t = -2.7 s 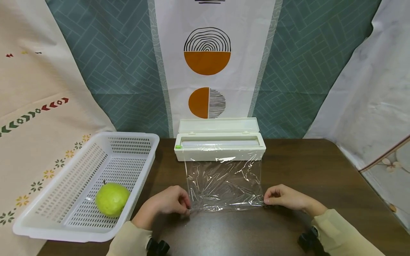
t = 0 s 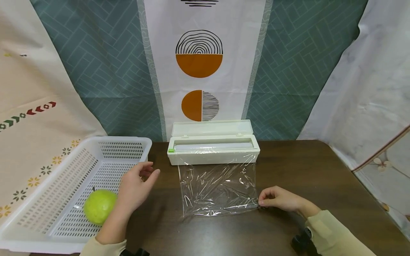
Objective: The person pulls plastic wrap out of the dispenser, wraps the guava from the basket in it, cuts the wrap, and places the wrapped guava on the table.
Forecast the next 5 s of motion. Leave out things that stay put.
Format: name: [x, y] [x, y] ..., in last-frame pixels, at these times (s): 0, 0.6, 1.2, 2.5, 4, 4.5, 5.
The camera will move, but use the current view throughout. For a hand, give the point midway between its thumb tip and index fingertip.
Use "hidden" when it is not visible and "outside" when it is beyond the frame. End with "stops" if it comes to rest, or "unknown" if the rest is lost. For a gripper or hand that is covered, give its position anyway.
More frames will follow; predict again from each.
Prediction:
green guava: [101, 207] [101, 207] [101, 207] [101, 207] [108, 205] [110, 204] [108, 199]
left hand: [154, 168] [140, 170] [125, 176] [101, 187] [107, 194] [109, 193] [103, 188]

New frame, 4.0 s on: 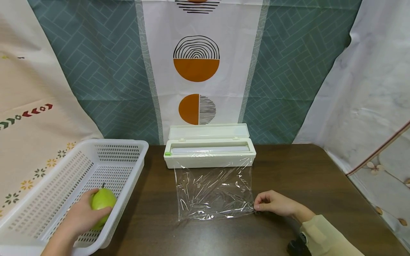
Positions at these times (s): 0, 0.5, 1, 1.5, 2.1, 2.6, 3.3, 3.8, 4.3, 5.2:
green guava: [102, 207] [104, 206] [102, 200] [101, 192] [99, 186] [107, 179] [122, 175] [131, 174] [138, 173] [150, 173]
left hand: [102, 197] [104, 196] [98, 191] [93, 186] [93, 181] [103, 175] [118, 171] [126, 169] [136, 169] [149, 169]

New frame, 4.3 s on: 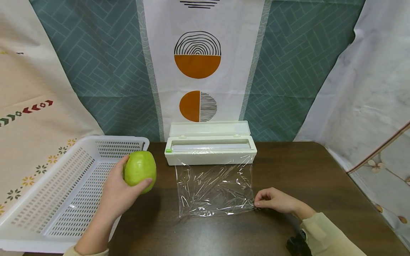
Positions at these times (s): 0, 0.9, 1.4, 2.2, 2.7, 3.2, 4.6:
green guava: [140, 171] [153, 170] [161, 169] [176, 171] [184, 173] [191, 175] [213, 178]
left hand: [137, 166] [150, 166] [158, 167] [172, 170] [180, 172] [187, 175] [210, 178]

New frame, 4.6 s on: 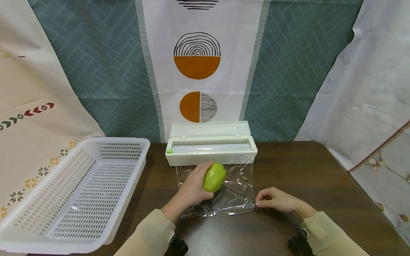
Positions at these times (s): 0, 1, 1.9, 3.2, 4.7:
green guava: [214, 178] [222, 181] [221, 181] [220, 184] [220, 184]
clear plastic wrap sheet: [223, 191] [224, 197] [224, 197] [219, 199] [219, 199]
left hand: [211, 178] [220, 182] [219, 181] [206, 187] [191, 213]

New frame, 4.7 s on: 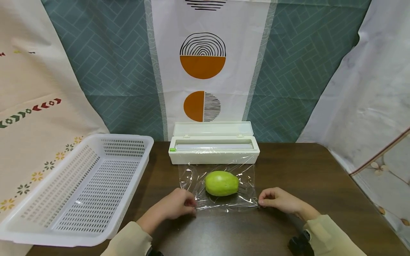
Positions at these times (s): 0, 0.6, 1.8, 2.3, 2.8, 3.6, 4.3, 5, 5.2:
green guava: [222, 183] [222, 183] [222, 183] [222, 183] [221, 183] [222, 183] [223, 178] [223, 175] [224, 173]
clear plastic wrap sheet: [221, 198] [221, 191] [220, 180] [217, 180] [217, 180] [220, 180] [220, 176] [221, 171] [222, 170]
left hand: [193, 211] [193, 200] [192, 182] [192, 182] [192, 179] [221, 189] [219, 182] [218, 178] [219, 176]
right hand: [258, 205] [264, 201] [256, 176] [230, 178] [223, 177] [223, 175] [224, 171] [224, 176] [223, 175]

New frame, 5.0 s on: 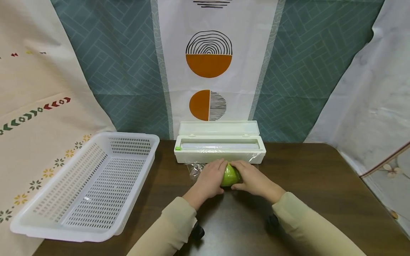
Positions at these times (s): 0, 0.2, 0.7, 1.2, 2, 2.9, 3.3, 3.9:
green guava: [228, 174] [229, 173] [228, 172] [227, 169] [229, 157] [227, 128] [227, 121] [229, 117]
clear plastic wrap sheet: [227, 171] [228, 170] [227, 169] [226, 164] [227, 155] [226, 137] [226, 134] [226, 132]
left hand: [224, 177] [224, 176] [224, 174] [225, 168] [222, 159] [218, 128] [219, 121] [219, 116]
right hand: [229, 176] [229, 174] [226, 175] [223, 171] [228, 160] [231, 126] [232, 120] [233, 116]

